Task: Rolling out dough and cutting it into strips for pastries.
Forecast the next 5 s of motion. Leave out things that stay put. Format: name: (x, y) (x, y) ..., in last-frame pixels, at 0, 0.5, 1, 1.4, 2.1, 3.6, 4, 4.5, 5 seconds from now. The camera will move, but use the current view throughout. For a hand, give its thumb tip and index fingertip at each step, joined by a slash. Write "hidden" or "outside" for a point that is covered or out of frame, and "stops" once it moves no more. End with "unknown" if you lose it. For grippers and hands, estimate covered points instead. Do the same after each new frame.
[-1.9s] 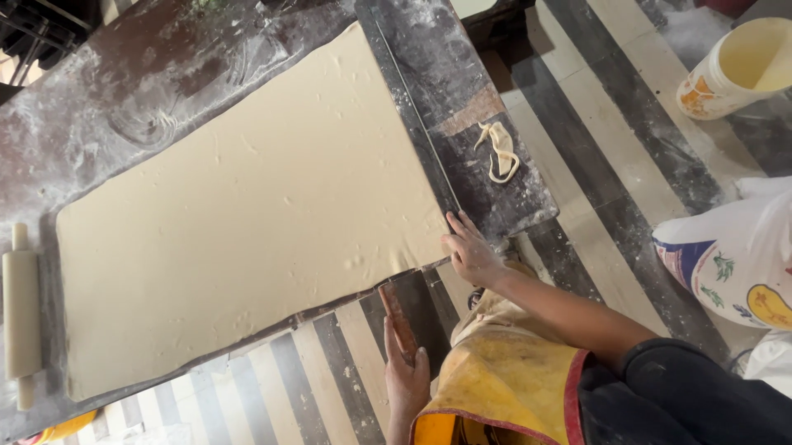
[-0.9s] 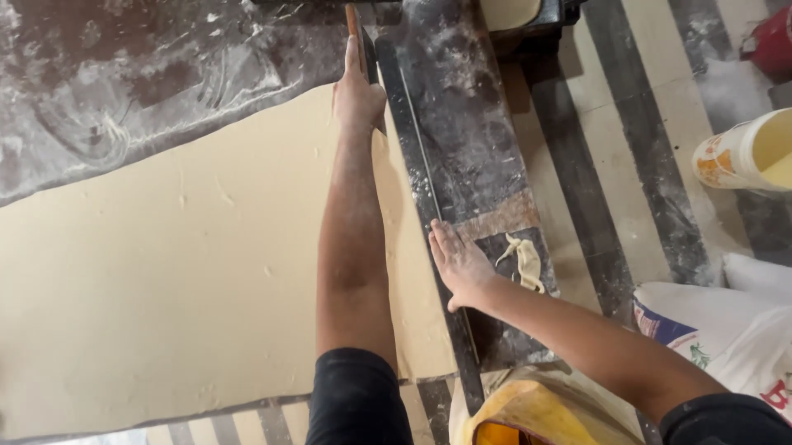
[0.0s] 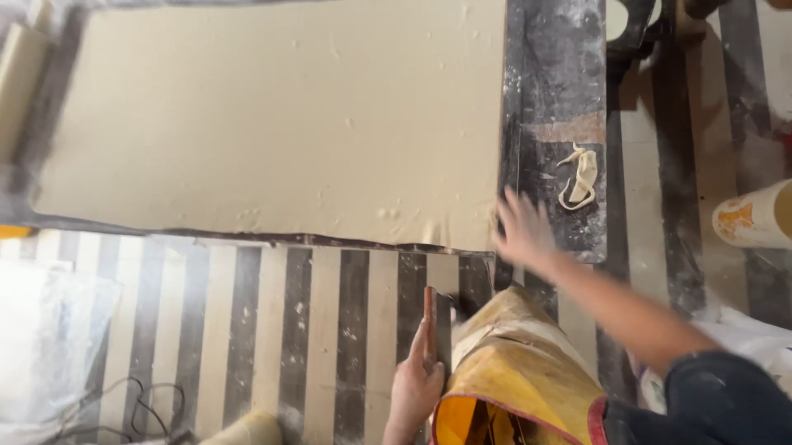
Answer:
dough scraper with wooden handle: (432, 321) (431, 336) (427, 334) (421, 332) (423, 325) outside (468, 318) (420, 344) (412, 344)
long dark metal ruler: (510, 117) (492, 131) (499, 122) (502, 113) (495, 107) (498, 104) (485, 121) (488, 145) (463, 150)
left hand: (436, 368)/(422, 319) (432, 379)/(418, 327) (427, 378)/(416, 327) (418, 375)/(410, 323) (418, 368)/(410, 318) (488, 26)/outside (459, 349)/(455, 301) (424, 388)/(409, 343) (412, 384)/(401, 339)
right hand: (494, 231)/(495, 194) (470, 229)/(457, 211) (474, 265)/(462, 249) (474, 256)/(463, 243) (471, 260)/(463, 242) (499, 189)/(495, 119) (488, 206)/(484, 139) (469, 277)/(458, 257) (448, 270)/(435, 260)

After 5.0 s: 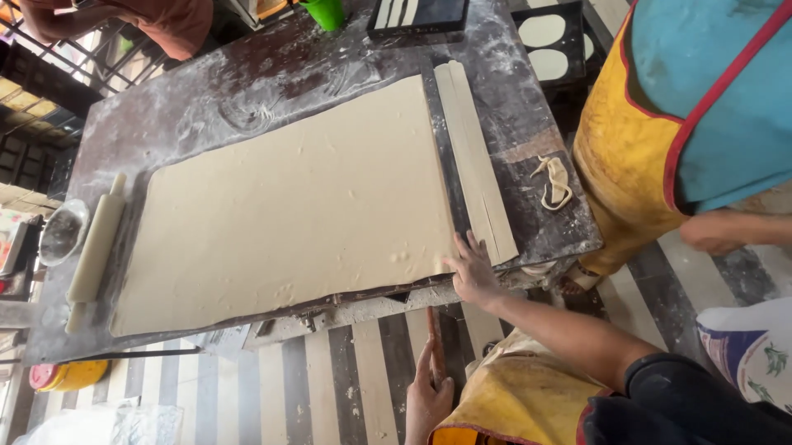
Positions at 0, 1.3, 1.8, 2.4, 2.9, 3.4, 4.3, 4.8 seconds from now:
dough scraper with wooden handle: (438, 342) (433, 323) (410, 207) (423, 269) (435, 325) (416, 364) (416, 366) (409, 337)
long dark metal ruler: (445, 161) (453, 152) (449, 167) (449, 163) (439, 176) (445, 175) (434, 176) (431, 171)
left hand: (446, 383)/(427, 340) (434, 359)/(420, 319) (411, 236)/(395, 204) (437, 96)/(440, 101) (433, 352)/(429, 316) (420, 409)/(409, 364) (414, 405)/(404, 358) (404, 372)/(396, 330)
right hand: (458, 268)/(445, 263) (465, 280)/(457, 256) (462, 233)/(452, 187) (457, 225)/(449, 175) (457, 238)/(443, 187) (458, 297)/(444, 279) (444, 298)/(433, 285) (446, 296)/(439, 271)

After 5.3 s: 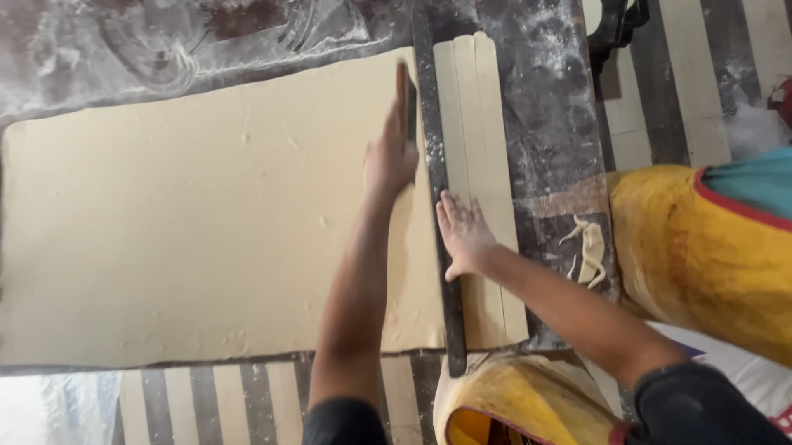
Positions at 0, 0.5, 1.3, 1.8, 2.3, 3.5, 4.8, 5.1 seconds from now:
dough scraper with wooden handle: (406, 101) (417, 120) outside outside outside (373, 228) outside outside
long dark metal ruler: (438, 185) (433, 167) (439, 242) (415, 240) (417, 224) (412, 220) (408, 246) (400, 260)
left hand: (405, 148)/(393, 102) (420, 156)/(412, 124) outside outside outside (368, 258)/(349, 217) outside outside
right hand: (449, 280)/(441, 202) (445, 262)/(434, 189) (443, 375)/(430, 358) (422, 376)/(407, 359) (420, 368)/(406, 353) (428, 321)/(418, 243) (427, 376)/(415, 350) (402, 364)/(388, 343)

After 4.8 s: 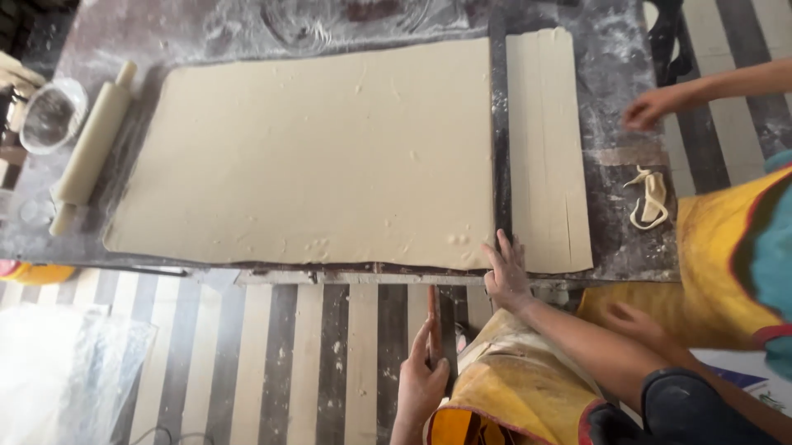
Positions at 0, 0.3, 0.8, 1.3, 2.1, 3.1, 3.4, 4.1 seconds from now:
dough scraper with wooden handle: (437, 321) (439, 330) (435, 321) (421, 336) (407, 333) (430, 331) (431, 321) (453, 156)
long dark metal ruler: (501, 136) (493, 144) (488, 132) (494, 161) (494, 161) (495, 150) (496, 152) (497, 129)
left hand: (441, 362)/(428, 319) (437, 368)/(427, 324) (431, 358)/(422, 312) (418, 371)/(407, 327) (403, 356)/(389, 316) (422, 363)/(414, 320) (423, 354)/(415, 312) (447, 183)/(436, 146)
right hand: (489, 269)/(483, 241) (472, 246)/(463, 226) (467, 271)/(457, 251) (560, 280)/(552, 284) (500, 319)/(501, 316) (472, 280)/(463, 262) (474, 281)/(464, 263) (491, 207)/(494, 155)

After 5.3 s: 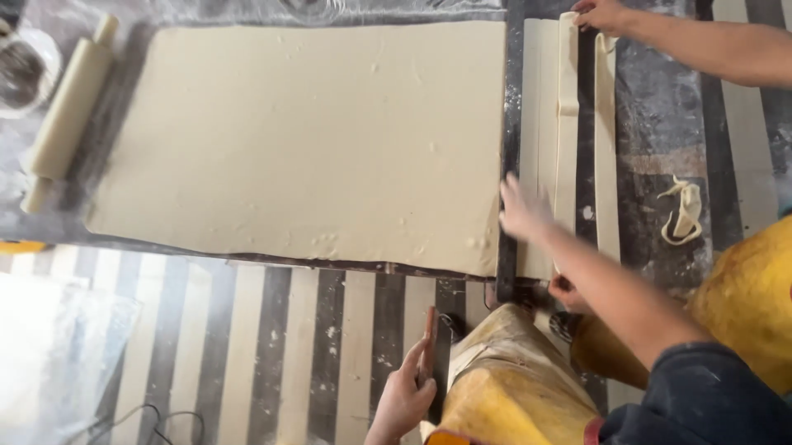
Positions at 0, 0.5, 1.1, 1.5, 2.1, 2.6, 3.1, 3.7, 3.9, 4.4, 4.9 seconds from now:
dough scraper with wooden handle: (432, 342) (425, 346) (422, 343) (423, 344) (442, 260) outside (474, 231) (413, 389) (418, 407) (415, 391) (409, 382)
long dark metal ruler: (511, 136) (493, 131) (499, 129) (498, 124) (501, 137) (506, 128) (497, 138) (494, 164) (482, 163) (479, 163) (482, 154)
left hand: (430, 381)/(428, 336) (419, 380)/(411, 334) (416, 381)/(411, 334) (416, 380)/(411, 334) (428, 285)/(422, 237) (497, 36)/outside (469, 261)/(468, 225) (406, 433)/(402, 382) outside/(403, 391) (405, 432)/(403, 381) (403, 425)/(401, 372)
right hand: (500, 214)/(503, 178) (476, 248)/(462, 231) (474, 281)/(463, 263) (473, 280)/(465, 260) (487, 238)/(493, 180) (499, 219)/(505, 150) (487, 221)/(494, 151) (469, 303)/(456, 283) (463, 285)/(452, 265) (457, 307)/(445, 292) (458, 306)/(450, 287)

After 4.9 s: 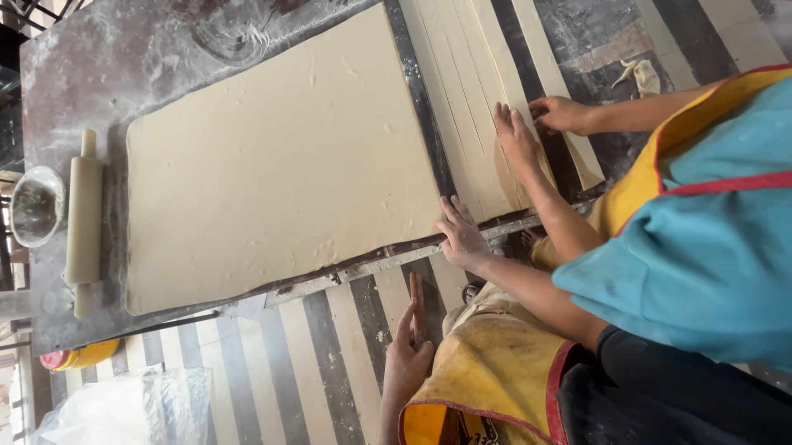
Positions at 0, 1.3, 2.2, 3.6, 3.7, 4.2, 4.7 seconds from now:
dough scraper with wooden handle: (421, 309) outside (413, 304) (399, 297) (393, 286) (370, 86) (392, 29)
long dark metal ruler: (418, 96) (437, 92) (411, 94) (399, 104) (400, 100) (411, 104) (423, 103)
left hand: (426, 346)/(411, 304) (403, 5)/outside (421, 336)/(404, 303) (399, 334)/(389, 296) (390, 324)/(378, 285) (373, 108)/(356, 76) (400, 59)/(387, 35)
right hand: (448, 237)/(436, 223) (455, 156)/(440, 96) (446, 226)/(435, 208) (430, 239)/(419, 216) (428, 230)/(421, 199) (434, 170)/(420, 110) (445, 173)/(429, 113)

